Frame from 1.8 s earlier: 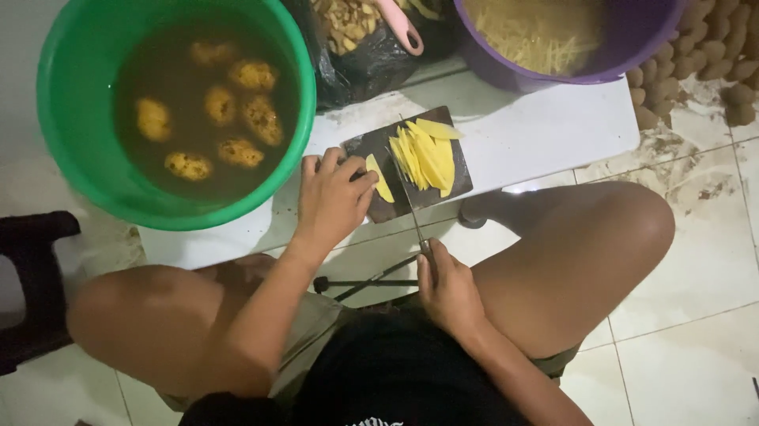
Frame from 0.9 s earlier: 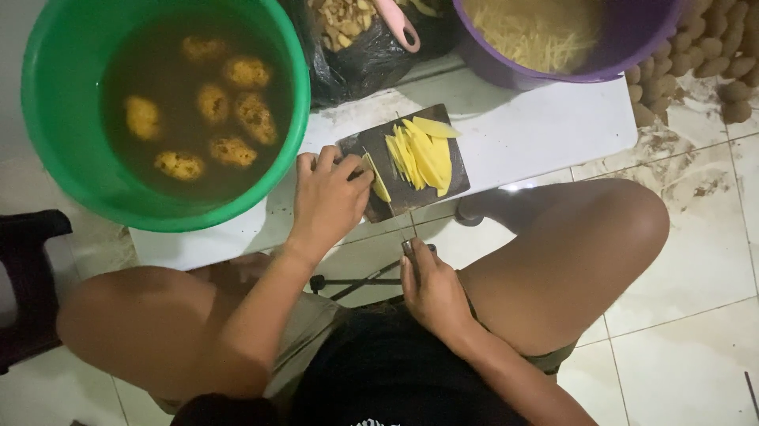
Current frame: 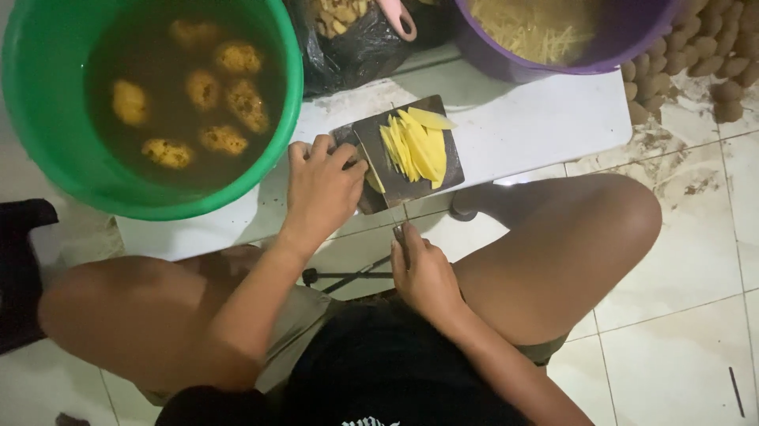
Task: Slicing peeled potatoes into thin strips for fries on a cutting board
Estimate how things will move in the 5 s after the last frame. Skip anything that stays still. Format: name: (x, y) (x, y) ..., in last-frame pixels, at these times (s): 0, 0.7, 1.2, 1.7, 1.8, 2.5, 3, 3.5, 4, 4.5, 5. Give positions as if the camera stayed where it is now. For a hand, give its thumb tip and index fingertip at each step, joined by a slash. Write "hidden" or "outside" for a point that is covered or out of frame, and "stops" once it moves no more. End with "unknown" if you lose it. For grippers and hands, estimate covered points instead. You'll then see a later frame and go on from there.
kitchen knife with dark handle: (383, 199) (392, 205) (402, 202) (388, 206) (387, 205) (385, 201) (392, 200) (387, 205) (385, 205) (383, 201) (400, 204)

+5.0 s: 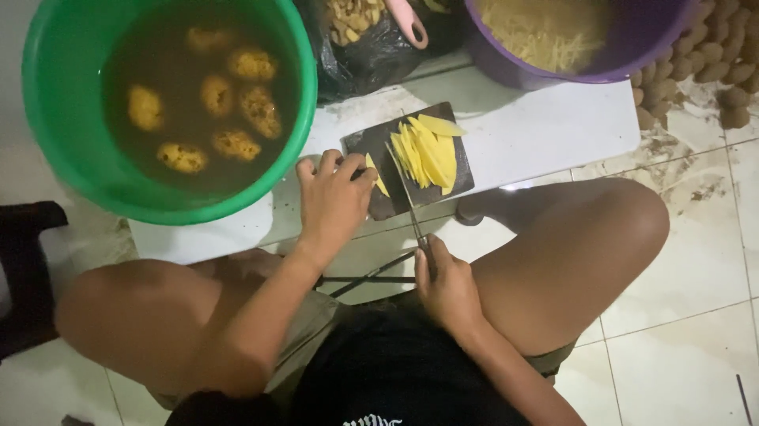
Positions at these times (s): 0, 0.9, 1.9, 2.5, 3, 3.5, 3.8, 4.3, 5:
kitchen knife with dark handle: (410, 208) (423, 203) (402, 214) (395, 212) (395, 210) (394, 211) (395, 209) (399, 213) (393, 208)
left hand: (367, 183)/(373, 176) (431, 210)/(409, 166) (371, 181)/(372, 175) (370, 178)/(372, 172) stops
right hand: (419, 254)/(424, 239) (428, 247)/(439, 225) (414, 251)/(415, 237) (408, 253)/(413, 239) (407, 251)/(412, 235) (408, 251)/(410, 234) (407, 249)/(411, 233) (410, 258)/(414, 243) (406, 252)/(409, 238)

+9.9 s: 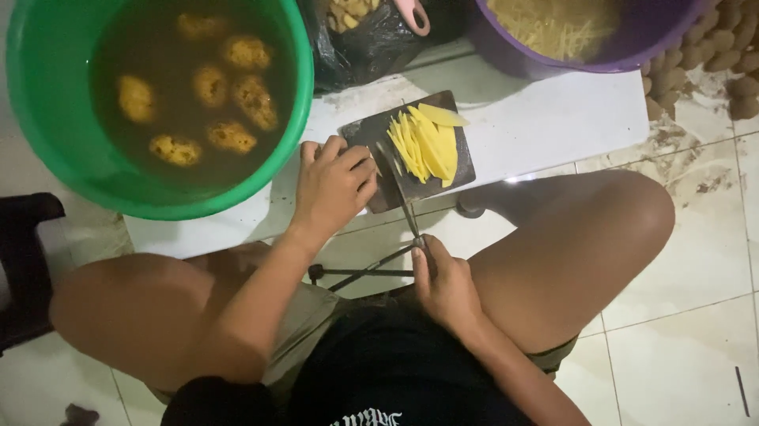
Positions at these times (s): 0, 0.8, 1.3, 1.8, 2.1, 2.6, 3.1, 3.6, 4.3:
kitchen knife with dark handle: (404, 207) (394, 201) (398, 204) (401, 204) (397, 205) (396, 206) (405, 215) (417, 206) (428, 210)
yellow potato slice: hidden (380, 172) hidden hidden hidden hidden hidden (386, 156) (395, 152)
left hand: (373, 166)/(373, 165) (371, 169)/(371, 165) (372, 166)/(373, 164) (372, 167)/(372, 166) (370, 168)/(371, 165) (369, 168)/(368, 166) (370, 168)/(369, 164) (380, 179)/(380, 161) (397, 172)/(385, 146)
right hand: (417, 253)/(417, 242) (406, 246)/(411, 230) (411, 250)/(413, 237) (415, 250)/(415, 235) (412, 251)/(411, 237) (412, 250)/(412, 235) (419, 262)/(421, 247) (424, 243)/(434, 221) (445, 255)/(450, 232)

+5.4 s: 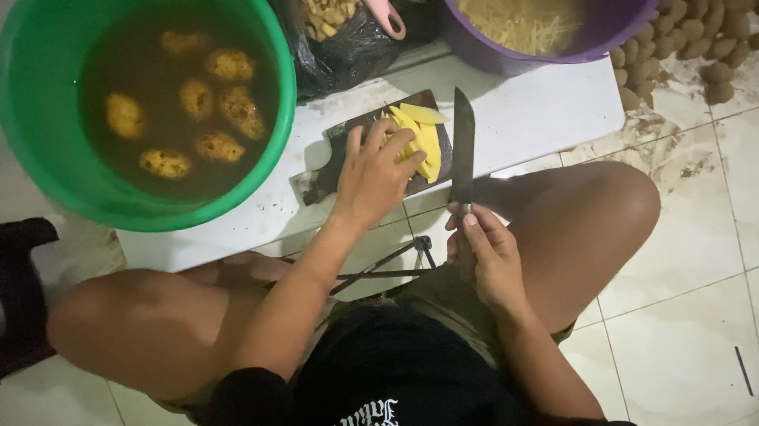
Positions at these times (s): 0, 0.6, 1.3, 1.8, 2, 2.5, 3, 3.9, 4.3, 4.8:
kitchen knife with dark handle: (463, 183) (459, 185) (460, 185) (459, 185) (459, 185) (460, 185) (391, 208) (402, 197) (399, 201) (395, 204)
yellow potato slice: hidden hidden hidden hidden (410, 160) (384, 125) (321, 159) (352, 172) (362, 171) (358, 170)
left hand: (405, 168)/(419, 156) (406, 169)/(418, 154) (427, 188)/(416, 140) (425, 181)/(418, 158) (418, 168)/(414, 155) (378, 129)/(382, 119) (320, 162)/(325, 153) (354, 191)/(361, 190) (364, 187)/(371, 187) (349, 171)/(351, 167)
right hand: (472, 217)/(453, 207) (471, 219)/(449, 210) (471, 218)/(450, 208) (469, 219)/(450, 209) (469, 218)/(449, 208) (469, 217)/(450, 208) (413, 239)/(412, 227) (418, 234)/(422, 219) (420, 236)/(421, 222) (412, 240)/(412, 227)

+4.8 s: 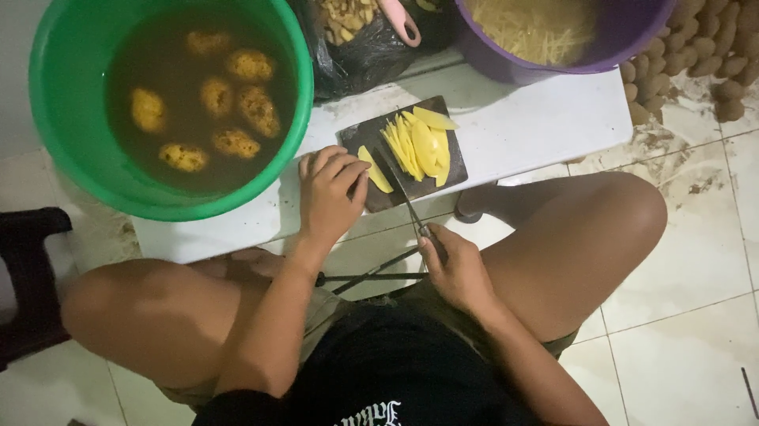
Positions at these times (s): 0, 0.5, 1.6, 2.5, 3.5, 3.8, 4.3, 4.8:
kitchen knife with dark handle: (409, 205) (403, 207) (392, 206) stops
right hand: (425, 241)/(425, 229) (419, 245)/(422, 233) (406, 240)/(411, 227) (402, 234)/(408, 224) (410, 242)/(415, 232) (407, 245)/(413, 233) (405, 242)/(410, 232) (409, 247)/(413, 237)

